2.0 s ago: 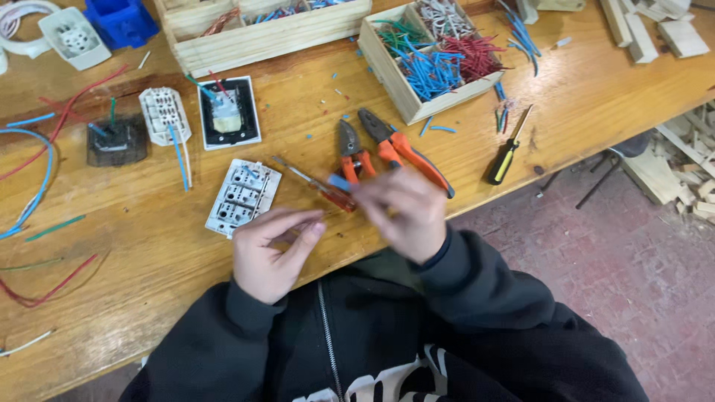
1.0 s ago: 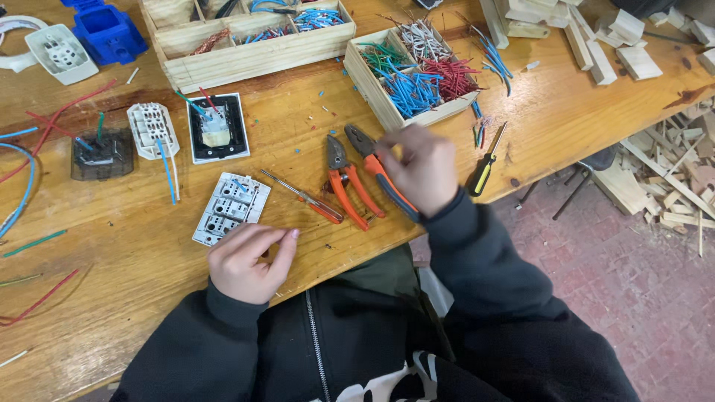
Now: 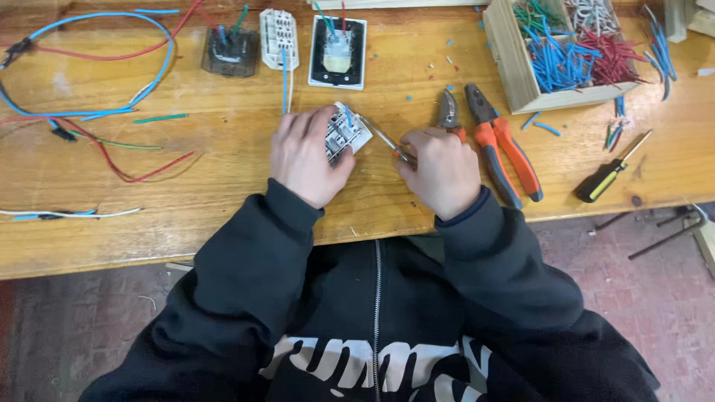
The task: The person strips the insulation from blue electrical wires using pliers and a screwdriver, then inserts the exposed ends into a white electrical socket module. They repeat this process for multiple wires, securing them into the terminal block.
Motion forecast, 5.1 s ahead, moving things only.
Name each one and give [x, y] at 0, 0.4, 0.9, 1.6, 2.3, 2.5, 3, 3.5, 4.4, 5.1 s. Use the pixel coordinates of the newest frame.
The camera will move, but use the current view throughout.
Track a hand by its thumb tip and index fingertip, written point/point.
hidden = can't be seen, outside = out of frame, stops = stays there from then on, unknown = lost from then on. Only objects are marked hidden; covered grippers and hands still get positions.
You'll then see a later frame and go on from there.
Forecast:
short blue wire: [349, 117] [335, 110] [335, 119] [334, 120] [342, 121] stops
right hand: [402, 168]/[405, 148] [397, 164]/[390, 146] [397, 161]/[389, 148] [390, 158]/[387, 148] [392, 162]/[392, 149] [394, 157]/[394, 144] [402, 151]/[400, 158] [391, 162]/[407, 144] [396, 155]/[406, 148] [395, 160]/[403, 148]

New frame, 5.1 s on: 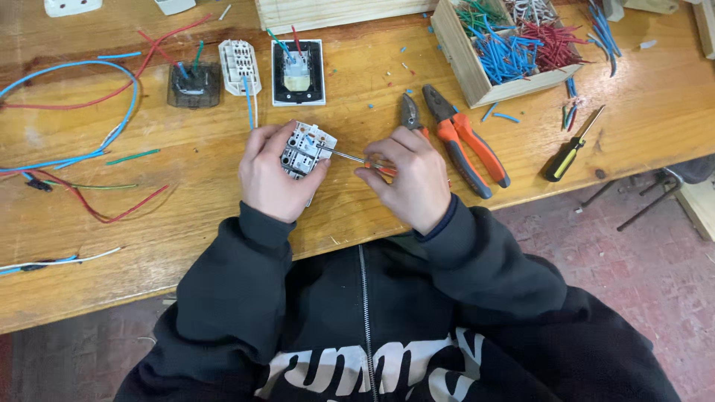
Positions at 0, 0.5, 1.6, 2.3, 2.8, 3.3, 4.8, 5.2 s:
white socket module: [306, 151] [317, 156] [330, 165] [322, 159] [322, 159] [322, 159] [322, 159] [321, 174]
orange-handled screwdriver: [366, 163] [370, 143] [364, 144] stops
short blue wire: [309, 141] [322, 146] [365, 140] [369, 151] [368, 153] [364, 158] [505, 75] hidden
left hand: [322, 164]/[294, 125] [330, 174]/[308, 131] [340, 183]/[325, 140] [340, 172]/[345, 166] [337, 170]/[343, 169] [336, 168]/[343, 168] [375, 179]/[367, 190] [307, 190]/[310, 161]
right hand: [360, 169]/[365, 157] [368, 155]/[375, 146] [352, 152]/[352, 156] [353, 160]/[353, 164] [351, 161]/[352, 162] [349, 164]/[349, 159] [494, 80]/[506, 70] [453, 124]/[462, 118]

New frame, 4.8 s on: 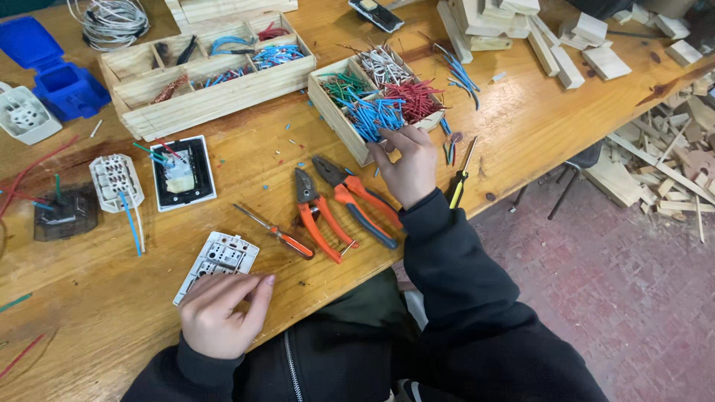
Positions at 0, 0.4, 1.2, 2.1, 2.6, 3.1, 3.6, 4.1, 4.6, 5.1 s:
white socket module: [218, 266] [218, 276] [226, 247] [238, 240] stops
blue wire with long copper end: hidden hidden hidden hidden [453, 114] [480, 109] [459, 117] [393, 170] [197, 303] [202, 333]
blue wire with long copper end: hidden hidden hidden hidden hidden hidden hidden hidden [134, 312] [105, 313]
left hand: [270, 272]/[265, 284] [203, 300]/[200, 269] [226, 282]/[216, 253] [473, 220]/[471, 192] [479, 220]/[473, 199] [444, 215]/[432, 196] [417, 222]/[407, 200] [344, 247]/[335, 215] [189, 283]/[191, 275] [171, 294]/[164, 298]
right hand: [371, 142]/[378, 132] [339, 194]/[344, 188] [242, 273]/[235, 264] [484, 125]/[478, 121] [453, 127]/[457, 128] [483, 124]/[477, 120] [466, 125]/[461, 122] [398, 184]/[392, 183] [225, 289]/[215, 281] [205, 298]/[207, 293]

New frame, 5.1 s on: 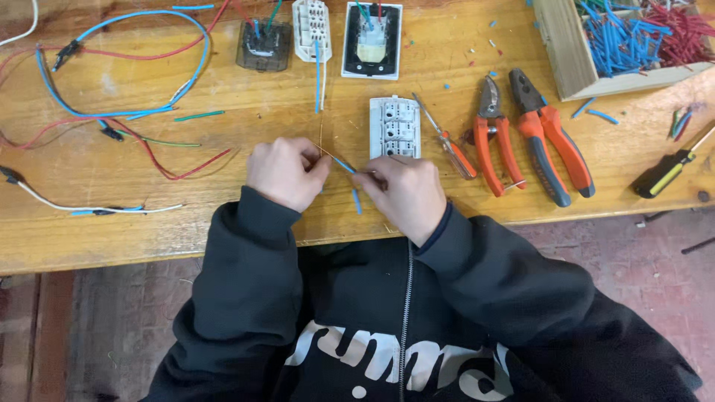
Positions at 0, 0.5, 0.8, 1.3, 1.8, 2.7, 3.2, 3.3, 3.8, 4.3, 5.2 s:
orange and grey pliers: [542, 125] [542, 125] [537, 127] [582, 105] [454, 183] [458, 189] [547, 129] [547, 129] [557, 136] stops
blue wire with long copper end: [356, 201] [356, 201] [350, 200] [320, 188] [357, 139] [389, 154] [396, 165] [403, 167] [441, 198] [443, 197] [415, 213]
blue wire with long copper end: [321, 151] [358, 175] stops
blue wire with long copper end: [344, 165] [393, 190] stops
left hand: [327, 162]/[318, 163] [365, 184]/[340, 196] [360, 215]/[339, 218] [318, 209]/[308, 208] [352, 156]/[348, 150] [375, 168]/[384, 160] [379, 171]/[388, 166] [385, 174]/[394, 170] [423, 201]/[432, 200] [424, 200]/[431, 201] [445, 210]/[453, 190]
right hand: [359, 176]/[363, 173] [508, 137]/[513, 132] [524, 159]/[559, 132] [585, 133]/[555, 136] [451, 230]/[421, 191] [446, 214]/[447, 165] [543, 153]/[562, 117] [542, 156]/[561, 117] [447, 195]/[447, 184] [457, 182]/[439, 194] [434, 196]/[432, 203]

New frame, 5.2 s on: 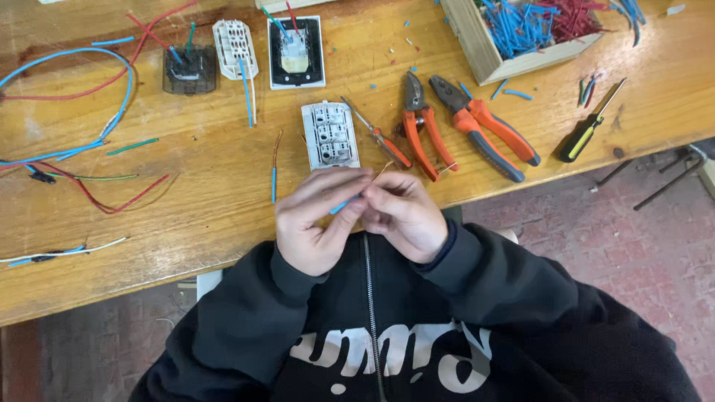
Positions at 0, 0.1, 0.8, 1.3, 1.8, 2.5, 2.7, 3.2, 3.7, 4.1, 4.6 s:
orange and grey pliers: [474, 117] [474, 117] [474, 117] [474, 117] [474, 117] [474, 117] [474, 117] [474, 117] [474, 117] [476, 118] [515, 85]
orange pruning shears: [418, 115] [418, 115] [416, 115] [418, 115] [419, 129] [422, 120] [441, 107] [450, 104] [422, 127] stops
blue wire with long copper end: [344, 205] [321, 198] [324, 170] [336, 219] [342, 172] [341, 158] [384, 188] [388, 198] [368, 168] [356, 165] [336, 152]
left hand: [367, 198]/[371, 178] [357, 191]/[365, 184] [317, 177]/[347, 165] [334, 206]/[364, 209] [326, 175]/[332, 177] [332, 177]/[343, 177] [370, 198]/[378, 198] [381, 210]/[387, 211] [364, 194]/[373, 188] [354, 188]/[360, 184] [338, 179]/[346, 173]
right hand: [369, 189]/[369, 195] [362, 191]/[363, 198] [404, 153]/[427, 136] [410, 148]/[427, 135] [428, 172]/[417, 165] [425, 143]/[409, 175] [459, 124]/[430, 154] [467, 118]/[441, 131] [402, 157]/[438, 141] [461, 129]/[483, 109] [528, 83]/[486, 89]

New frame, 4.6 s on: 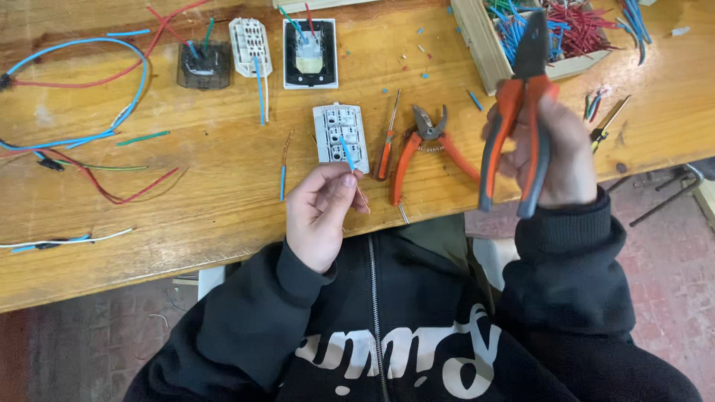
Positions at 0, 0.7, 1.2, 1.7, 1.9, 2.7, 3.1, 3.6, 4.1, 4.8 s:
orange and grey pliers: [525, 98] [401, 215] [400, 210] [352, 205] [303, 186] [328, 209] [344, 228] [350, 229] [341, 221] [305, 192]
orange pruning shears: [429, 138] [429, 138] [429, 138] [429, 138] [428, 139] [471, 129] [421, 200] [424, 199] stops
blue wire with long copper end: [347, 154] [325, 159] [344, 128] [285, 121] [237, 108] [366, 121] [398, 147] [405, 154] [402, 158] [398, 164]
left hand: [349, 180]/[356, 176] [333, 182]/[340, 173] [306, 197]/[349, 158] [338, 188]/[354, 164] [279, 168]/[307, 158] [350, 202]/[339, 193] [372, 232]/[360, 223] [366, 229]/[359, 213] [336, 230]/[339, 197] [309, 181]/[321, 178]
right hand: [538, 97]/[497, 100] [411, 226]/[370, 187] [404, 231]/[371, 192] [361, 237]/[366, 166] [397, 172]/[430, 145] [459, 160]/[480, 124] [411, 228]/[391, 177] [415, 205]/[405, 175] [425, 214]/[412, 198] [423, 221]/[414, 211]

